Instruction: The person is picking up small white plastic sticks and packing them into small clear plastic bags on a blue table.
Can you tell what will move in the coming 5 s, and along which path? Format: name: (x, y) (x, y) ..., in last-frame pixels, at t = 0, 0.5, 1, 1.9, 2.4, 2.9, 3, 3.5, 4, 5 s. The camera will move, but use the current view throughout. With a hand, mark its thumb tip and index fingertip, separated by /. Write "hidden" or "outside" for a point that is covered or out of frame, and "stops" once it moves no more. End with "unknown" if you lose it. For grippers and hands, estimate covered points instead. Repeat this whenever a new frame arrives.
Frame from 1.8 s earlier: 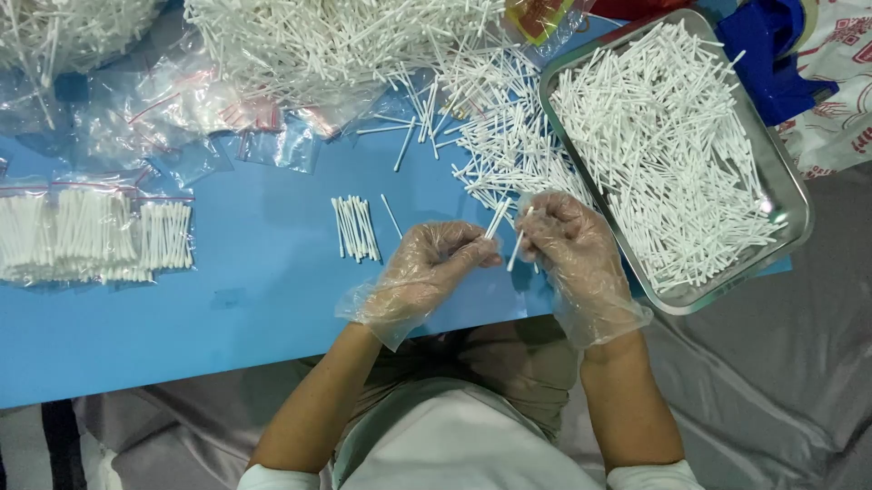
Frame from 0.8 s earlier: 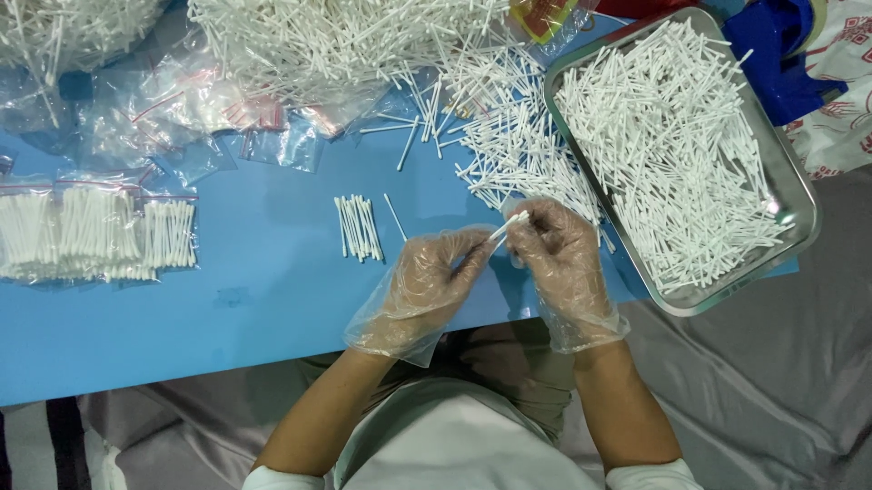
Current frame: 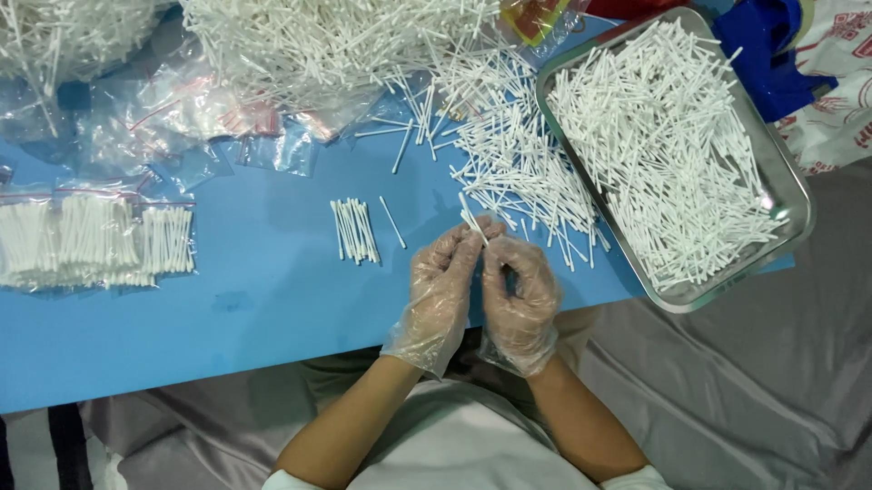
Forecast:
small bunch of white cotton swabs: (473, 223) (462, 219) (456, 231) (472, 258) (461, 264) (458, 262) (455, 264) (419, 273) (396, 265) hidden
single white cotton swab: hidden hidden (524, 237) (465, 215) stops
left hand: (482, 233)/(498, 232) (475, 224)/(487, 225) (465, 240)/(476, 237) (473, 270)/(484, 279) (467, 263)/(477, 288) (467, 268)/(475, 291) (458, 272)/(469, 289) (432, 281)/(448, 288) (400, 275)/(407, 263) (341, 256)/(334, 233)
right hand: (488, 244)/(492, 241) (472, 245)/(471, 239) (532, 261)/(536, 259) (493, 250)/(487, 234) (464, 251)/(459, 253) (468, 253)/(462, 261) (466, 257)/(459, 256) (448, 264)/(440, 233) (401, 273)/(398, 309) (374, 230)/(379, 226)

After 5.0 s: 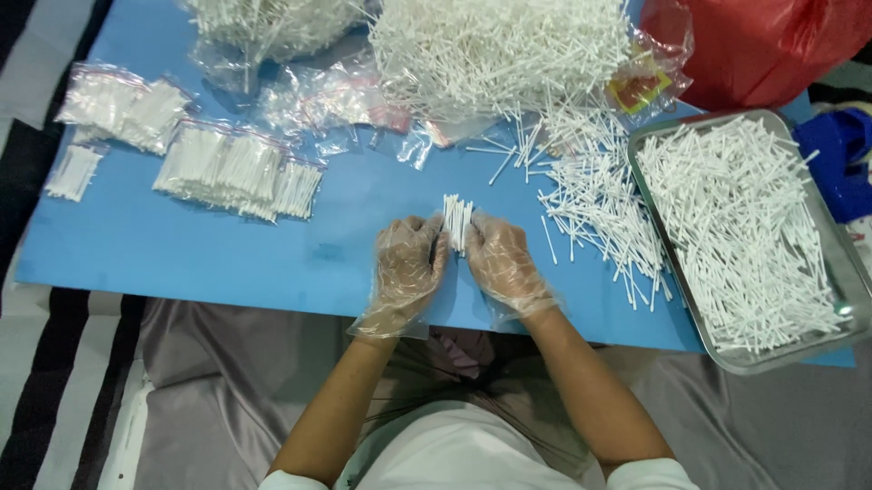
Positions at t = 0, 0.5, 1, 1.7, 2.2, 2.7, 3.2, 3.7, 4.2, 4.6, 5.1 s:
small clear zip bag: hidden (415, 142) (460, 135) (496, 187) (475, 168) (479, 167) (477, 162) (477, 165) (487, 143) (467, 146) (446, 137)
left hand: (444, 236)/(440, 219) (429, 177)/(408, 172) (439, 157)/(442, 161) (509, 245)/(530, 134) (497, 206)/(480, 136) (503, 193)/(487, 121) (498, 190)/(486, 118) (493, 190)/(493, 132) (502, 157)/(489, 103) (455, 118)/(479, 118) (420, 103)/(447, 110)
right hand: (468, 228)/(470, 229) (480, 215)/(483, 232) (470, 164)/(476, 113) (497, 168)/(488, 172) (487, 152)/(483, 182) (484, 147)/(484, 162) (482, 145)/(480, 161) (484, 154)/(485, 166) (490, 143)/(491, 159) (465, 154)/(466, 177) (448, 173)/(437, 153)

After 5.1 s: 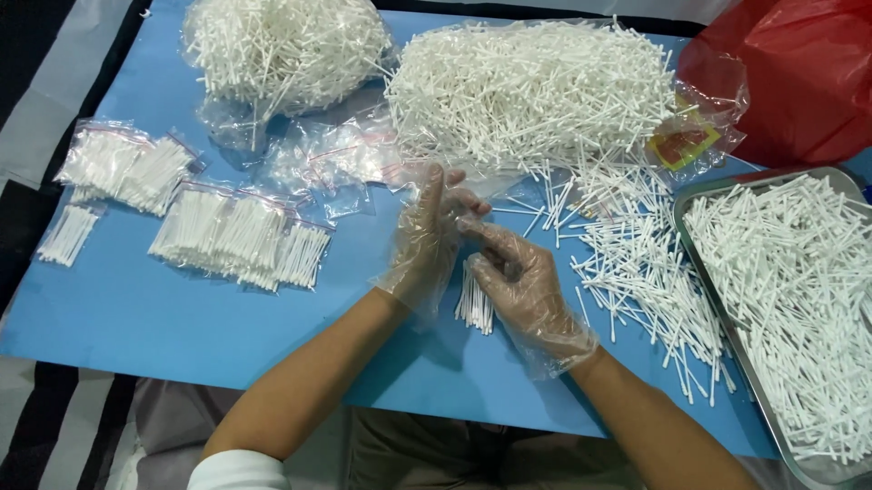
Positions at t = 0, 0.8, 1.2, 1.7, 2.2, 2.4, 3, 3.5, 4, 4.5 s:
bundle of white cotton swabs: (476, 298) (476, 298) (472, 293) (478, 286) (481, 273) (469, 251) (447, 241) (451, 225) (450, 217) (448, 213)
small clear zip bag: (465, 207) (446, 198) (440, 200) (438, 198) (433, 202) (435, 205) (445, 215) (445, 226) (445, 218) (469, 222)
left hand: (436, 170)/(465, 172) (418, 159)/(447, 179) (412, 162)/(444, 179) (417, 160)/(447, 178) (409, 165)/(442, 177) (425, 180)/(421, 161) (394, 189)/(452, 182) (401, 191)/(493, 207) (431, 179)/(462, 183) (504, 255)/(468, 164)
right hand: (467, 255)/(455, 231) (471, 304)/(516, 316) (449, 305)/(491, 308) (484, 311)/(492, 308) (475, 284)/(473, 288) (467, 270)/(457, 266) (445, 256)/(430, 270) (468, 226)/(478, 191) (452, 208)/(453, 196) (485, 215)/(475, 199)

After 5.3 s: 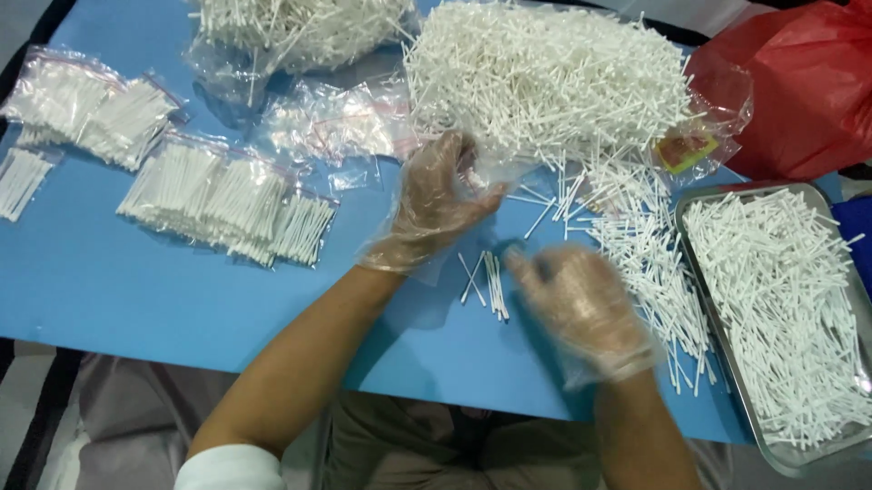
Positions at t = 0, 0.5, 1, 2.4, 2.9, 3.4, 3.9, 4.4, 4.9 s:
bundle of white cotton swabs: (471, 178) (479, 177) (481, 181) hidden (494, 204) (485, 193) (489, 196) (495, 199) (500, 204)
small clear zip bag: (476, 176) (484, 173) (486, 179) (513, 202) (496, 199) (488, 189) (493, 193) (498, 196) (503, 200)
left hand: (511, 181)/(475, 160) (513, 183)/(478, 164) (516, 189)/(484, 162) (522, 219)/(511, 189) (519, 215)/(496, 179) (515, 191)/(481, 181) (518, 204)/(489, 172) (528, 210)/(501, 172) (522, 211)/(501, 177)
right hand: (505, 269)/(539, 292) (462, 286)/(498, 290) (502, 270)/(499, 279) (500, 209)/(538, 186) (495, 187)/(497, 189) (518, 305)/(509, 296) (522, 282)/(528, 294) (531, 286)/(536, 290) (575, 267)/(575, 265)

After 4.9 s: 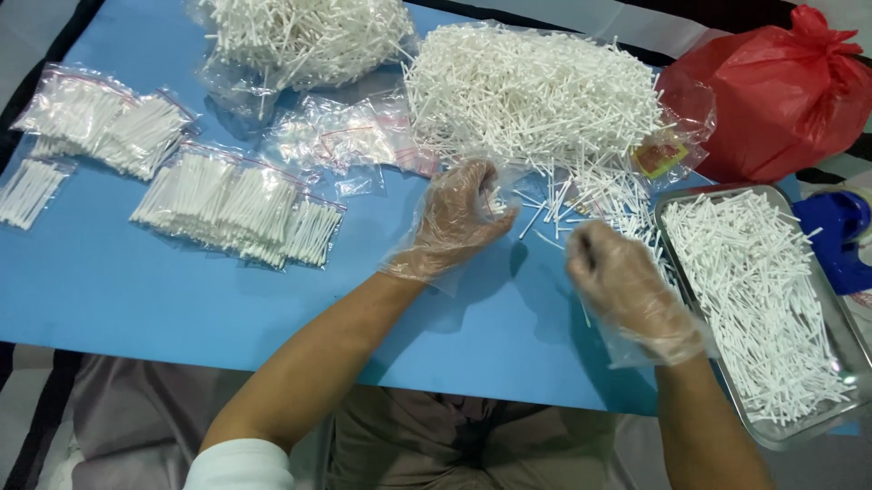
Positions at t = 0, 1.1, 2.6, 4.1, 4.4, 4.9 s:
bundle of white cotton swabs: (495, 201) (496, 210) (503, 212) (535, 213) (537, 197) (536, 195)
small clear zip bag: (497, 197) (498, 206) (507, 209) (536, 214) (536, 199) (535, 196)
left hand: (514, 207)/(495, 176) (518, 211)/(493, 187) (538, 217)/(511, 191) (542, 228)/(545, 224) (549, 228)/(537, 217) (549, 214)/(540, 208)
right hand: (565, 256)/(564, 256) (560, 206)/(558, 207) (559, 216)/(554, 177) (548, 198)/(553, 186) (527, 212)/(542, 162) (524, 203)/(544, 162)

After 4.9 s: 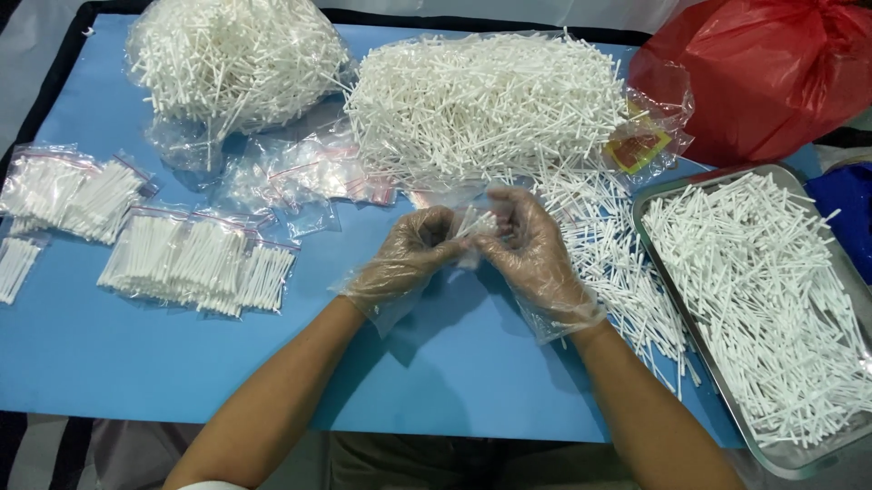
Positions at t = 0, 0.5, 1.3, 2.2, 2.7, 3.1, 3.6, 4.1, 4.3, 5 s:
bundle of white cotton swabs: (474, 225) (453, 235) (457, 238) (460, 230) (457, 244) (462, 255) (464, 240) (457, 236) (456, 232) (465, 237)
small clear zip bag: (473, 226) (457, 233) (460, 236) (460, 234) (457, 246) (462, 255) (464, 241) stops
left hand: (487, 245)/(480, 238) (457, 222)/(453, 217) (475, 247)/(471, 215) (478, 249)/(472, 251) (473, 257)/(462, 265) (474, 260)/(466, 268) (484, 254)/(464, 263) (495, 244)/(479, 244) (474, 251)/(469, 252) (480, 242)/(470, 228)
right hand: (463, 234)/(481, 188) (475, 235)/(485, 234) (490, 214)/(482, 206) (470, 238)/(476, 213) (460, 257)/(461, 240) (469, 254)/(476, 252) (464, 246)/(473, 223) (457, 236)/(468, 240) (469, 233)/(478, 227) (472, 234)/(480, 225)

